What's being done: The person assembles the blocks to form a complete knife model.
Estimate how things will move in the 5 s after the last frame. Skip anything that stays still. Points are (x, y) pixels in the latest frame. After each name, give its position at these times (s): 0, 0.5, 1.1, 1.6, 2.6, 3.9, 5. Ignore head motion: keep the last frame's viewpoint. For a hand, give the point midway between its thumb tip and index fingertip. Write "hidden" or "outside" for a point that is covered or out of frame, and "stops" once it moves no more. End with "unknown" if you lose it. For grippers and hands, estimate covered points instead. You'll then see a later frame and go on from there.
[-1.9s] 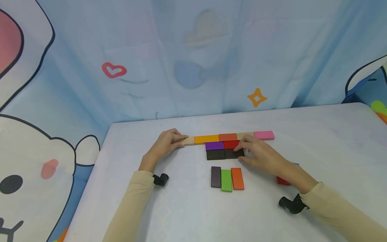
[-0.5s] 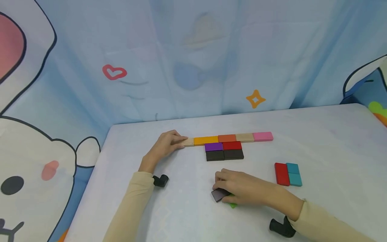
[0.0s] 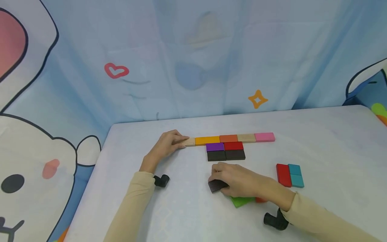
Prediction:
dark gray-purple rectangular block: (218, 185) (215, 164) stops
orange rectangular block: (259, 198) (259, 193) (259, 193) (259, 193) (259, 193) (264, 195) (237, 160)
left hand: (198, 141) (198, 141) (198, 141) (198, 141) (230, 153) unknown
right hand: (225, 185) (222, 164) (222, 164) (228, 161) (264, 200) (270, 199) (241, 162)

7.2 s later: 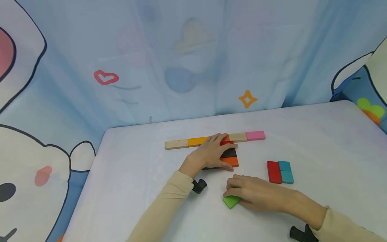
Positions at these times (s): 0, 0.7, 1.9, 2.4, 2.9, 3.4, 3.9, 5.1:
green rectangular block: (233, 199) (246, 166) (243, 145) stops
red rectangular block: (275, 171) (275, 171) (275, 171) (275, 171) (275, 171) (264, 169) (263, 171) (245, 151)
right hand: (240, 199) (252, 168) (250, 146) (250, 146) (266, 169) (268, 175) (266, 175) (250, 152)

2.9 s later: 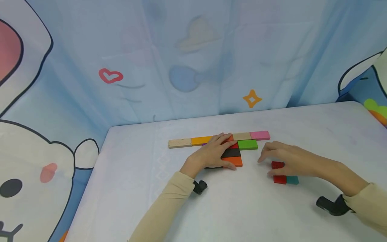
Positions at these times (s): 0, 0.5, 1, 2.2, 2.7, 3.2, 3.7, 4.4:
red rectangular block: (279, 173) (269, 170) (268, 171) (250, 151) stops
right hand: (270, 169) (273, 175) (270, 176) (254, 152) (255, 153) (256, 153) (256, 153) (293, 165)

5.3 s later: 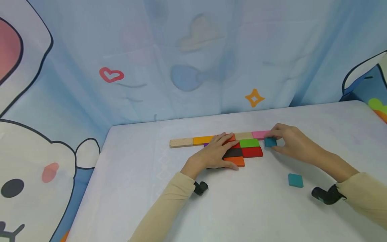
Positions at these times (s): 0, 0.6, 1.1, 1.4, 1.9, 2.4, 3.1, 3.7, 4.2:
teal square block: (296, 180) (296, 180) (296, 180) (296, 180) (296, 180) (294, 179) (300, 175) (269, 161) (251, 160)
right hand: (276, 144) (268, 143) (270, 144) (269, 144) (270, 149) (292, 180) (303, 176) (275, 162) (257, 162)

